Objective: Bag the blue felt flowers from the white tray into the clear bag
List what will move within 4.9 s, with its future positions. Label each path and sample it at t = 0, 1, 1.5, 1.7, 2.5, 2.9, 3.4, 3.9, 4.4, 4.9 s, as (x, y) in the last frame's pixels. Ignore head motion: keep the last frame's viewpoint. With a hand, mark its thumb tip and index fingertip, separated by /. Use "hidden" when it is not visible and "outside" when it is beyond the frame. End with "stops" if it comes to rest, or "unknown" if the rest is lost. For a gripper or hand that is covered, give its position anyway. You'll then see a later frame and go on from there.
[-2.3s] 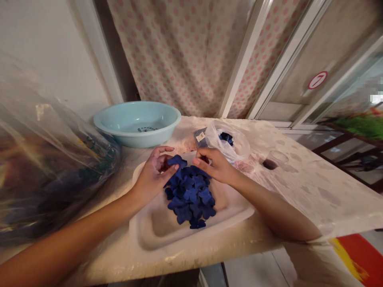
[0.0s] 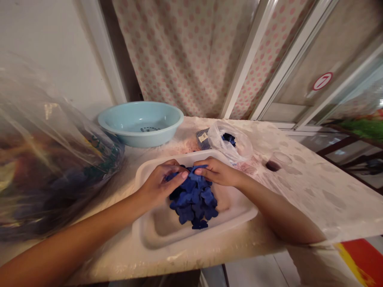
left hand: (188, 174)/(187, 182) (186, 171)/(184, 157) (186, 170)/(183, 159) (186, 170)/(182, 159) (183, 169)/(184, 172) (190, 176)/(186, 185) (186, 169)/(183, 176) (185, 172)/(184, 179) (187, 169)/(179, 177) (183, 163)/(178, 172)
right hand: (194, 173)/(203, 180) (191, 182)/(185, 173) (191, 187)/(203, 180) (190, 184)/(190, 173) (194, 177)/(190, 176) (193, 188)/(199, 181) (192, 186)/(184, 170) (194, 175)/(195, 177) (197, 182)/(204, 178) (192, 175)/(190, 163)

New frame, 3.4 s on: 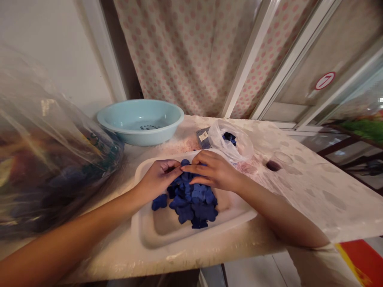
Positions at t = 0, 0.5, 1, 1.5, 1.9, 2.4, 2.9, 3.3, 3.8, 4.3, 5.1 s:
left hand: (186, 168)/(183, 175) (185, 172)/(184, 178) (187, 168)/(179, 176) (183, 162)/(178, 171) (187, 171)/(182, 180) (189, 175)/(179, 183) (190, 178)/(176, 187) (187, 171)/(174, 180) (186, 169)/(189, 167) (191, 174)/(192, 171) (192, 179)/(188, 185)
right hand: (192, 185)/(184, 169) (194, 174)/(195, 177) (197, 181)/(205, 178) (192, 174)/(190, 162) (192, 179)/(197, 173) (193, 194)/(193, 173) (192, 177)/(196, 178) (199, 154)/(207, 163) (195, 164)/(196, 158) (192, 170)/(196, 174) (191, 173)/(199, 174)

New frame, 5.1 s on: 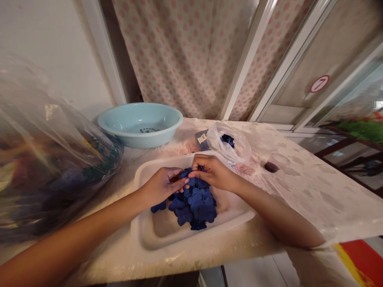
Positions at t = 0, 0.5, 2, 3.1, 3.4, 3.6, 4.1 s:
left hand: (191, 181)/(187, 187) (187, 175)/(181, 184) (189, 178)/(180, 187) (184, 169)/(183, 179) (185, 170)/(181, 179) (187, 177)/(182, 181) (187, 178)/(185, 182)
right hand: (189, 175)/(197, 176) (193, 163)/(200, 168) (189, 173)/(197, 172) (196, 159)/(201, 167) (195, 161)/(200, 166) (195, 163)/(199, 156) (192, 165)/(201, 168)

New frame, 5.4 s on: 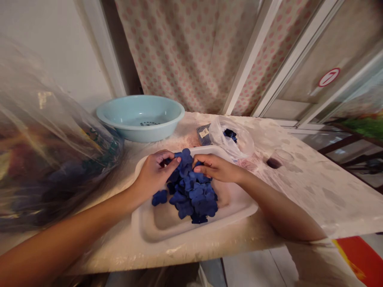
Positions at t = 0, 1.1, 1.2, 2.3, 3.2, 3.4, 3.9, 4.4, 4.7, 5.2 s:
bunch of blue felt flowers: (185, 162) (187, 164) (188, 164) (187, 163) (188, 160) (186, 164) (190, 168) (188, 159) (189, 169) (189, 167)
blue felt flower: hidden hidden hidden hidden hidden hidden (218, 152) (219, 188) stops
left hand: (182, 159)/(177, 168) (183, 160)/(175, 171) (183, 160)/(174, 171) (182, 158)/(173, 171) (181, 158)/(174, 170) (182, 159)/(175, 170) (188, 165)/(182, 177) (184, 165)/(186, 155) (189, 174)/(189, 175) (191, 172)/(178, 175)
right hand: (194, 169)/(198, 172) (198, 156)/(201, 162) (196, 160)/(198, 162) (195, 158)/(194, 158) (195, 163)/(192, 152) (195, 165)/(197, 165) (193, 170)/(197, 170) (194, 161)/(196, 165) (194, 171)/(196, 166) (193, 166)/(195, 170)

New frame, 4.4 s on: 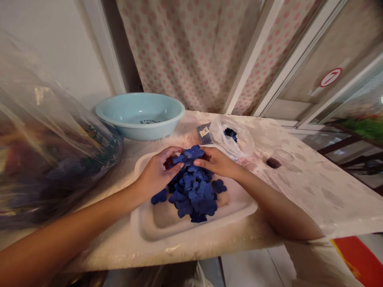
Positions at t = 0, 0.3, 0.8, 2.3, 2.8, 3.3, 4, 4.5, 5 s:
bunch of blue felt flowers: (189, 158) (189, 168) (189, 166) (192, 166) (191, 169) (192, 168) (189, 168) (176, 173) (180, 182)
left hand: (184, 163)/(186, 153) (189, 172)/(189, 174) (191, 171)/(178, 174) (188, 171)/(188, 171) (188, 169)/(186, 169) (188, 169)/(185, 172) (193, 181)/(192, 180) (178, 172)/(174, 167) (181, 174)/(178, 175)
right hand: (194, 160)/(196, 163) (194, 170)/(196, 165) (193, 165)/(195, 169) (192, 171)/(203, 167) (192, 169)/(190, 170) (194, 159)/(209, 163) (188, 166)/(191, 167) (200, 159)/(196, 150) (185, 172)/(192, 174)

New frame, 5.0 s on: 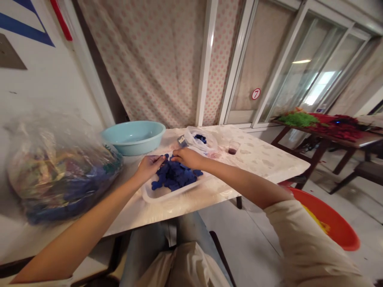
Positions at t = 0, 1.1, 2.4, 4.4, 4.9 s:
bunch of blue felt flowers: (167, 159) (165, 162) (179, 174) stops
left hand: (168, 158)/(167, 163) (170, 166)/(171, 156) unknown
right hand: (171, 160)/(175, 162) (178, 157)/(184, 156) (171, 179)/(157, 163) unknown

